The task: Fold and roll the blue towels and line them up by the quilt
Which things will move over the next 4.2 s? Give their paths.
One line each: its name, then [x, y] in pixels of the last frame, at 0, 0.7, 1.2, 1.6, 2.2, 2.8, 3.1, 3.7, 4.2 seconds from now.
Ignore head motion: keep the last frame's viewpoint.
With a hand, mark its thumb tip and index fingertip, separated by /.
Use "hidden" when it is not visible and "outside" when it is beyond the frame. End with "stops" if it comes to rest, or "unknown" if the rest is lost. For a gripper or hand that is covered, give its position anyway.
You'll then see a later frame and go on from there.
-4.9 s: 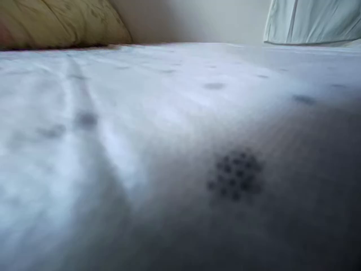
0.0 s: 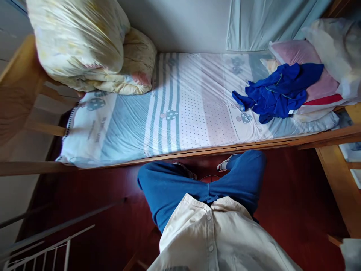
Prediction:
blue towel: hidden [245, 100] [256, 99] [284, 57] [206, 118] [173, 156] [160, 151] [181, 156] [159, 141]

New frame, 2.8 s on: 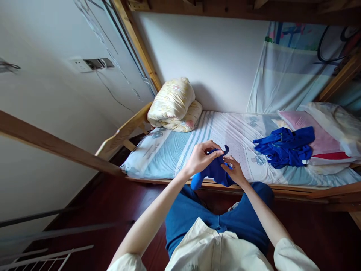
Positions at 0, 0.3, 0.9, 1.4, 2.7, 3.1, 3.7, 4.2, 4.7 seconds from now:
blue towel: [213, 169] [209, 164] [216, 171] [211, 159] [215, 152] [213, 147] [207, 161] [207, 137] [205, 147]
left hand: [225, 149]/[220, 152] [205, 144]/[202, 148] [212, 150]/[213, 153] [209, 135]/[212, 141] [155, 132]/[157, 136] [152, 137]/[153, 142] [155, 147]/[155, 150] [163, 132]/[163, 132] [171, 157]/[171, 158]
right hand: [221, 164]/[221, 163] [221, 157]/[224, 160] [221, 165]/[219, 161] [217, 150]/[214, 149] [279, 141]/[276, 142] [275, 144]/[274, 146] [269, 153]/[270, 154] [257, 133]/[257, 134] [246, 159]/[245, 159]

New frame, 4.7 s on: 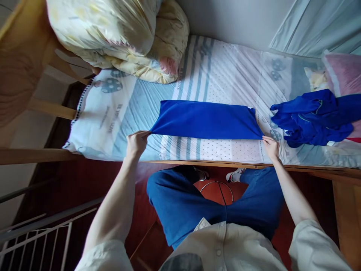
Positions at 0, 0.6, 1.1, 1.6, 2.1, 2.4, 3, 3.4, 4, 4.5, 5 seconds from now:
blue towel: [206, 120] [207, 128] stops
left hand: [150, 132]/[152, 133] [154, 148]/[160, 148] [173, 140]/[176, 132] [193, 140]/[192, 131] [194, 140]/[192, 130] [194, 140]/[192, 130] [194, 139]/[192, 129] [196, 140]/[193, 129] [175, 136]/[175, 127] [206, 136]/[209, 127] [183, 120]/[181, 112]
right hand: [263, 139]/[260, 138] [260, 152]/[253, 151] [243, 146]/[241, 141] [192, 140]/[188, 132] [228, 140]/[227, 132] [253, 141]/[252, 134] [208, 142]/[211, 132] stops

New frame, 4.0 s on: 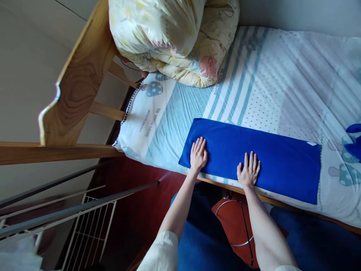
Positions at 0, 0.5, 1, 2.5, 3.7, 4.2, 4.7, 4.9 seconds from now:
left hand: [205, 149]/[206, 138] [240, 155]/[245, 144] [216, 132]/[215, 121] [221, 136]/[219, 124] [202, 132]/[199, 121] [228, 162]/[228, 148] [255, 202]/[256, 195] [248, 187]/[247, 185]
right hand: [241, 164]/[246, 152] [241, 164]/[245, 152] [240, 163]/[245, 151] [301, 151]/[311, 141] [309, 154]/[316, 143] [303, 140]/[302, 130] [245, 129]/[244, 127] [243, 126]/[246, 124]

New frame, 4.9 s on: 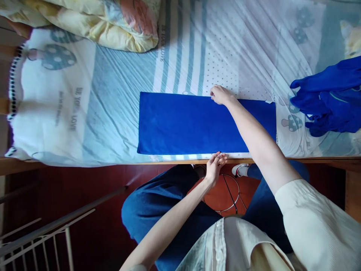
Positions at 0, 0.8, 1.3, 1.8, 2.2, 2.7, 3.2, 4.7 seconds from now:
blue towel: [208, 125] [209, 125] [216, 129] [248, 149] outside hidden [297, 204] [234, 128]
left hand: [221, 154]/[220, 153] [218, 151]/[218, 155] [211, 162]/[210, 168] [145, 145]/[143, 152] unknown
right hand: [206, 97]/[209, 96] [203, 96]/[207, 93] [214, 79]/[216, 75] [319, 65]/[319, 53] unknown

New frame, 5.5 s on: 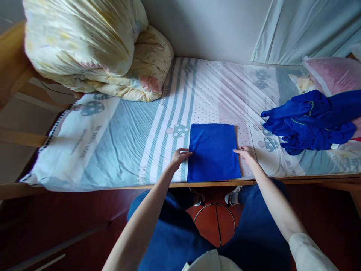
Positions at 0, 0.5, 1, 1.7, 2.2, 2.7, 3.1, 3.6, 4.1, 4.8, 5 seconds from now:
left hand: [195, 153]/[188, 151] [195, 129]/[187, 128] [193, 126]/[187, 123] [192, 127]/[192, 126] [192, 124]/[192, 124] [201, 132]/[198, 122] [205, 145]/[203, 134] [206, 165]/[204, 153] [203, 147]/[200, 137] [195, 160]/[190, 149] [192, 172]/[189, 160]
right hand: [230, 150]/[240, 149] [229, 127]/[235, 128] [229, 125]/[231, 125] unknown

